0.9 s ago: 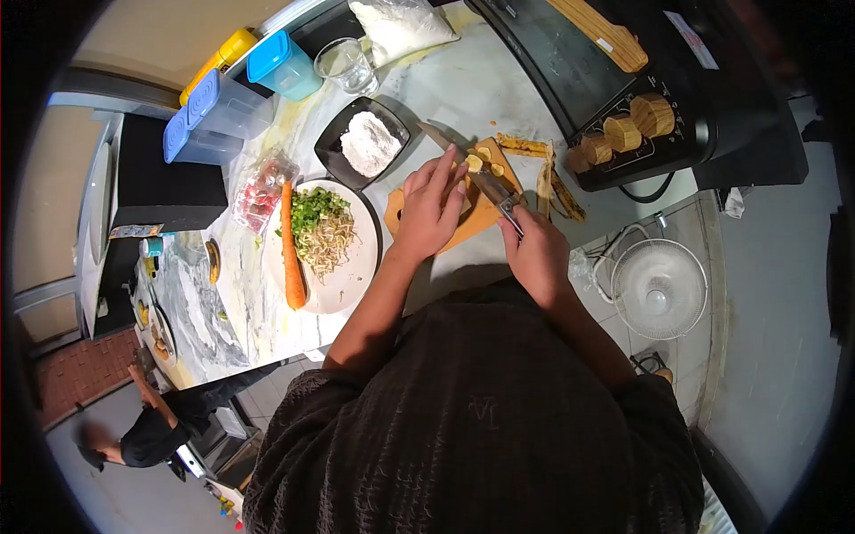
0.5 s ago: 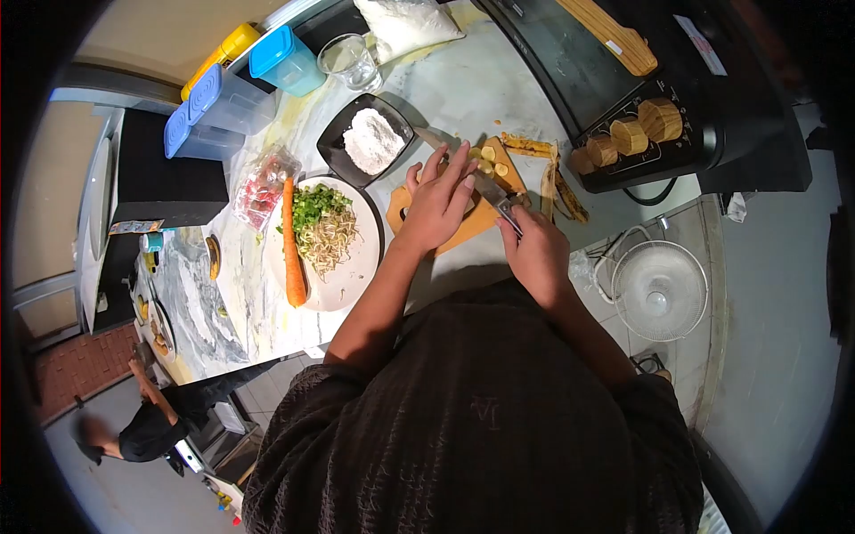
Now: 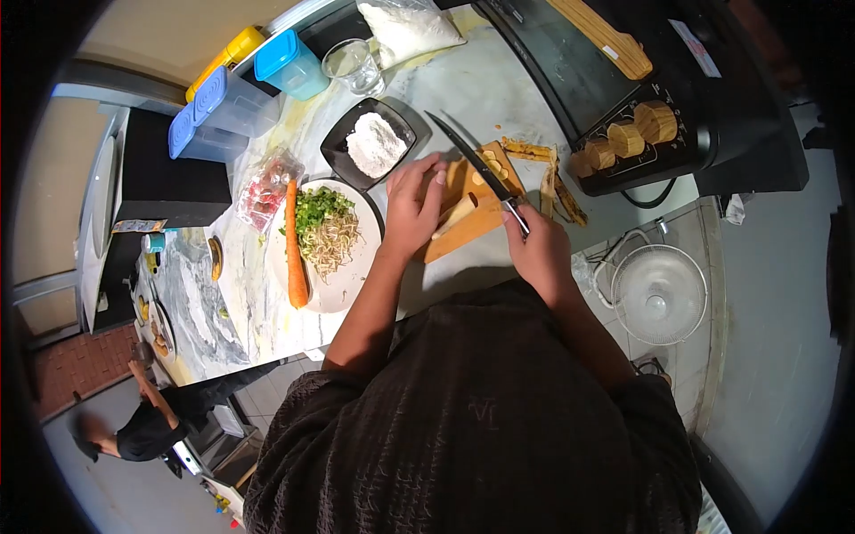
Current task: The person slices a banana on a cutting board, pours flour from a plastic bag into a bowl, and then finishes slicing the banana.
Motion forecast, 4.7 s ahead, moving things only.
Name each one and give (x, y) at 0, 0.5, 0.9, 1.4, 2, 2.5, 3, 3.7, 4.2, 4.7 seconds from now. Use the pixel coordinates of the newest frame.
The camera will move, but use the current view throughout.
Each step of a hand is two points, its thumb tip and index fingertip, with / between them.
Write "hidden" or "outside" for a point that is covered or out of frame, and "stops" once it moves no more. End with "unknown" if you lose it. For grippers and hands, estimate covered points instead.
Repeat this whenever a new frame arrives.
kitchen knife: (484, 171) (478, 206) (475, 198) (471, 201) (471, 199) (470, 199) (470, 202) (483, 186) (479, 180) (480, 178)
left hand: (441, 179)/(438, 160) (455, 221)/(449, 202) (455, 221)/(449, 205) (456, 222)/(449, 207) (456, 221)/(449, 205) (455, 220)/(448, 208) (455, 220)/(449, 207) (451, 204)/(442, 171) (468, 200)/(454, 156) (477, 198)/(457, 151)
right hand: (507, 216)/(516, 220) (497, 250)/(505, 261) (495, 250)/(503, 261) (491, 253)/(499, 264) (491, 252)/(499, 263) (491, 251)/(499, 266) (490, 253)/(497, 262) (505, 235)/(518, 237) (502, 228)/(515, 228) (501, 222)/(513, 223)

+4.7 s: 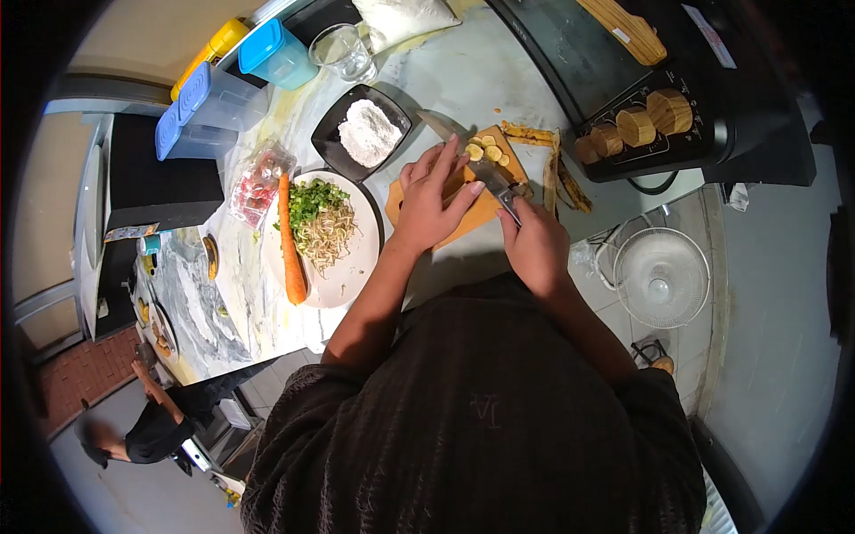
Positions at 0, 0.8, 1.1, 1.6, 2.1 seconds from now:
kitchen knife: (480, 166) (474, 178) (479, 176) (471, 193) (469, 194)
left hand: (477, 188)/(455, 139) (458, 179)/(446, 138) (442, 186)/(435, 169) (453, 218)/(442, 200) (454, 215)/(445, 201)
right hand: (503, 212)/(515, 213) (498, 220)/(510, 222) (506, 229)/(517, 241) (497, 247)/(504, 263) (495, 249)/(502, 263)

